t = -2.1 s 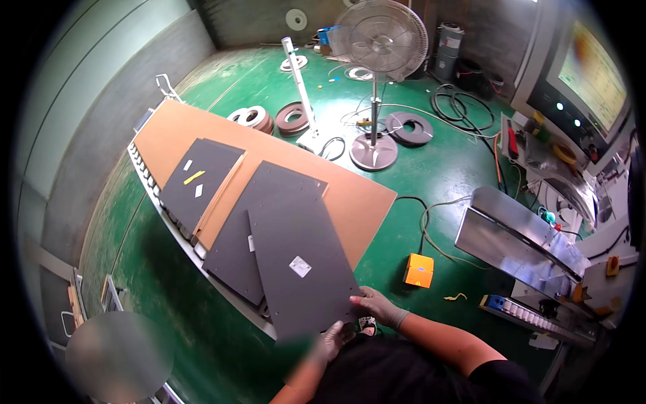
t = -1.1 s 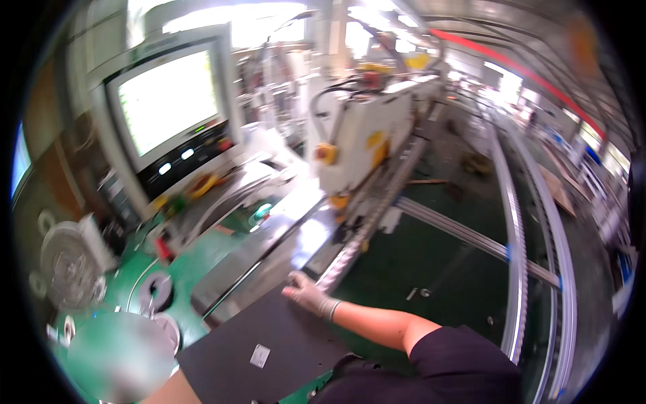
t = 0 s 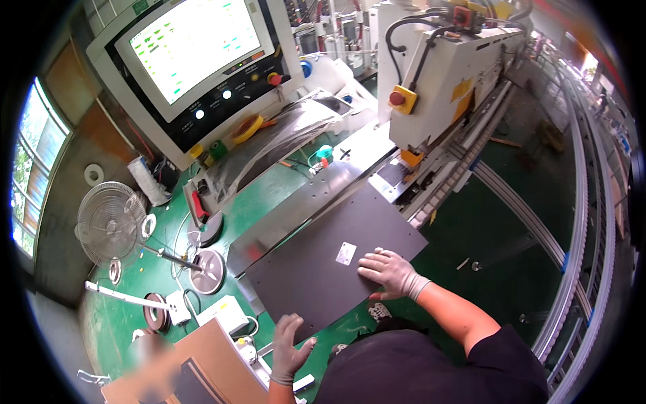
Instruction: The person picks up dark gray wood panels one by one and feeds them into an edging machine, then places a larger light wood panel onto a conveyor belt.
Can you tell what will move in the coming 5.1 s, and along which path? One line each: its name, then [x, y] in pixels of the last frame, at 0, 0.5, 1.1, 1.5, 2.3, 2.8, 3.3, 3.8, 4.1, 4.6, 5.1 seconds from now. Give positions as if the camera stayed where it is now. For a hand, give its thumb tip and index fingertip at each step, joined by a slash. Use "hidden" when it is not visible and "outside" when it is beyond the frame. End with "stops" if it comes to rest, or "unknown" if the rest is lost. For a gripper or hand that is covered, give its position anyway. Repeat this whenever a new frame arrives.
dark gray drilled panel: [338, 255] [354, 232] [407, 185] [430, 161] hidden hidden hidden hidden hidden hidden hidden
dark gray drilled panel: [192, 386] [192, 386] [192, 386] [192, 386] [192, 386] outside outside outside outside outside [236, 365]
left hand: [317, 340]/[303, 321] [339, 325]/[321, 296] [404, 260]/[390, 231] [372, 286]/[355, 275] [312, 328]/[300, 321] outside outside outside [308, 398]/[300, 394] [256, 400]/[256, 388] [256, 392]/[253, 378]
right hand: [371, 297]/[360, 270] [385, 245]/[387, 231] [436, 182]/[437, 171] [408, 212]/[409, 206] [355, 255]/[368, 258] [356, 244]/[371, 244] [350, 241]/[363, 241] [303, 344]/[302, 340] [276, 385]/[277, 386] [261, 355]/[255, 352] [333, 299]/[330, 295]

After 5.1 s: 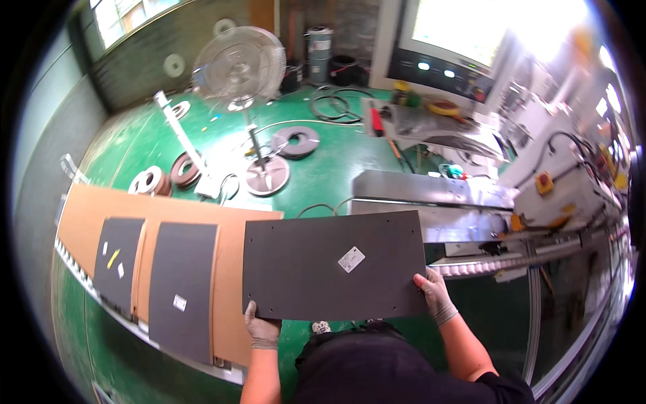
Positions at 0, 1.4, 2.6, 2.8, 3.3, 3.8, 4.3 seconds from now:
dark gray drilled panel: [338, 265] [500, 236] [540, 244] [543, 242] hidden hidden hidden
wide dark gray panel: [182, 290] hidden hidden hidden hidden [204, 274] [223, 270]
left hand: [259, 302]/[266, 288] [417, 296]/[422, 264] [418, 286]/[416, 268] [347, 273]/[342, 262] [233, 316]/[212, 316] [263, 324]/[247, 310] [249, 331]/[219, 328]
right hand: [414, 276]/[409, 272] [483, 269]/[487, 262] [500, 254]/[501, 254] [469, 258]/[468, 259] [428, 264]/[429, 272] [409, 268]/[412, 269] [298, 297]/[300, 289]

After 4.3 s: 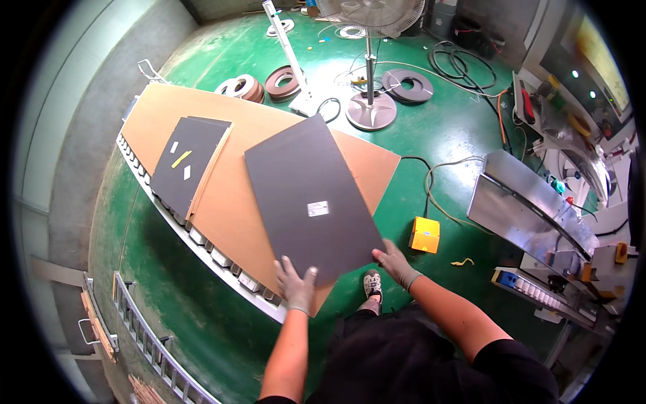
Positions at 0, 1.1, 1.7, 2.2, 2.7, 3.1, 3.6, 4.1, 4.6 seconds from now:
wide dark gray panel: [313, 200] [392, 221] [466, 251] [502, 285] [572, 294] [528, 283] [503, 296] [499, 297] [513, 299]
left hand: [314, 271]/[282, 259] [296, 231]/[309, 225] [344, 248]/[383, 231] [429, 249]/[431, 239] [459, 313]/[462, 309] [471, 294]/[454, 303] [450, 306]/[430, 313] [458, 309]/[454, 311] [480, 304]/[481, 310]
right hand: [379, 250]/[381, 241] [465, 258]/[462, 242] [523, 319]/[518, 304] [556, 340]/[551, 322] unknown

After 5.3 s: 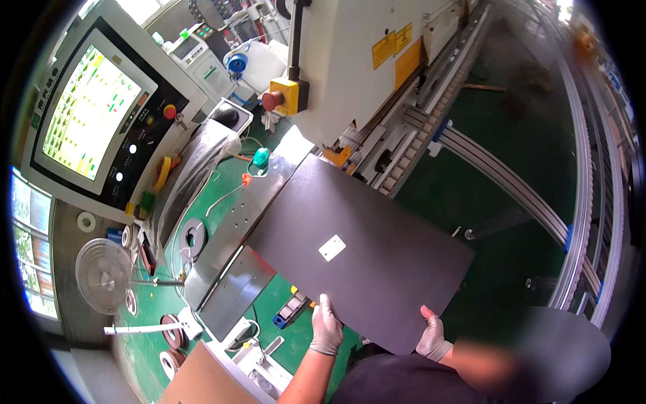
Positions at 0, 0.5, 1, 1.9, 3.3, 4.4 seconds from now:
wide dark gray panel: [358, 255] [358, 252] [349, 271] [348, 257] [367, 265] [337, 294]
left hand: [321, 296]/[336, 295] [278, 288]/[280, 290] [279, 276]/[289, 283] [287, 281]/[294, 298] [228, 316]/[254, 279] [265, 299]/[277, 300]
right hand: [422, 308]/[407, 309] [427, 310]/[413, 310] [418, 331]/[408, 325] [442, 318]/[423, 312] [431, 355]/[448, 348] [433, 332]/[445, 320]

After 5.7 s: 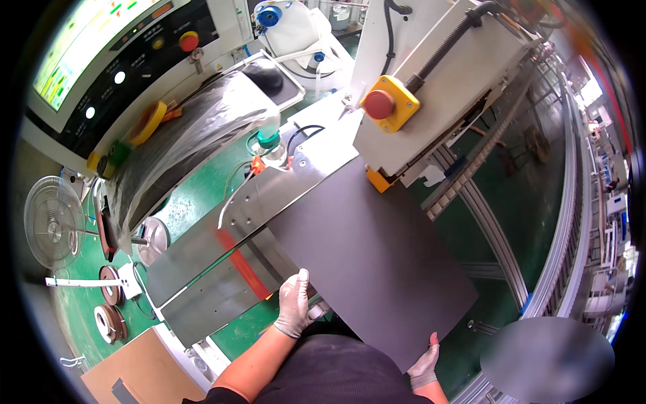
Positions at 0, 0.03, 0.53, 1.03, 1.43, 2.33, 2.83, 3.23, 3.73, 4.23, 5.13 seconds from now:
wide dark gray panel: [373, 263] [376, 261] [422, 235] [459, 200] [485, 180] hidden hidden hidden hidden hidden hidden
dark gray panel with short yellow tape: [124, 394] [124, 394] [124, 394] [124, 394] [124, 394] [124, 394] [124, 394] hidden hidden outside outside
dark gray panel with long yellow tape: hidden hidden hidden hidden hidden hidden hidden [119, 386] [117, 386] [125, 382] [156, 395]
left hand: [304, 269]/[319, 277] [308, 267]/[322, 275] [355, 229]/[365, 234] [410, 218]/[407, 218] [354, 277]/[343, 262] outside outside outside outside outside outside
right hand: [437, 331]/[417, 322] [439, 329]/[419, 320] [471, 293]/[455, 283] [476, 273]/[471, 268] [375, 292]/[367, 294] [240, 372]/[242, 368] [173, 374]/[174, 370] [122, 377]/[116, 368] [128, 376]/[122, 369] [157, 356]/[152, 349] [162, 342]/[160, 335]

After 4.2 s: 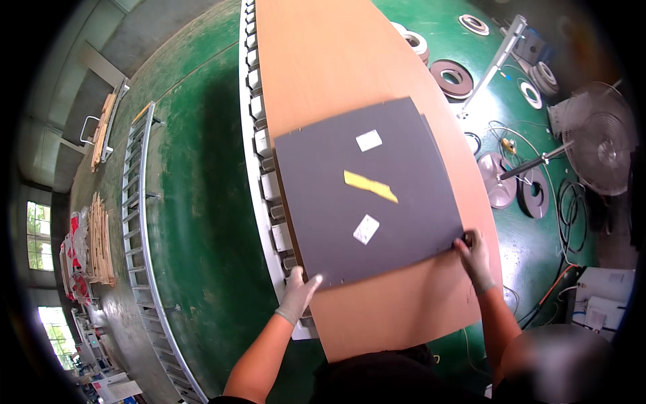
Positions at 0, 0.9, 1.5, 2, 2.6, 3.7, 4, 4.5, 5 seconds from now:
dark gray panel with short yellow tape: [369, 187] [388, 216] [373, 280] [364, 316] [445, 386] outside outside outside outside
dark gray panel with long yellow tape: [429, 131] [398, 191] stops
left hand: [319, 276]/[312, 275] [335, 301]/[329, 304] [296, 294]/[309, 294] [285, 300]/[294, 305] [416, 359]/[407, 354] [454, 402]/[445, 403] [462, 401]/[474, 388] [477, 403]/[497, 391] [477, 396]/[497, 385]
right hand: [456, 242]/[465, 235] [469, 262]/[473, 257] [446, 318]/[443, 322] [422, 354]/[417, 352] outside outside outside outside outside

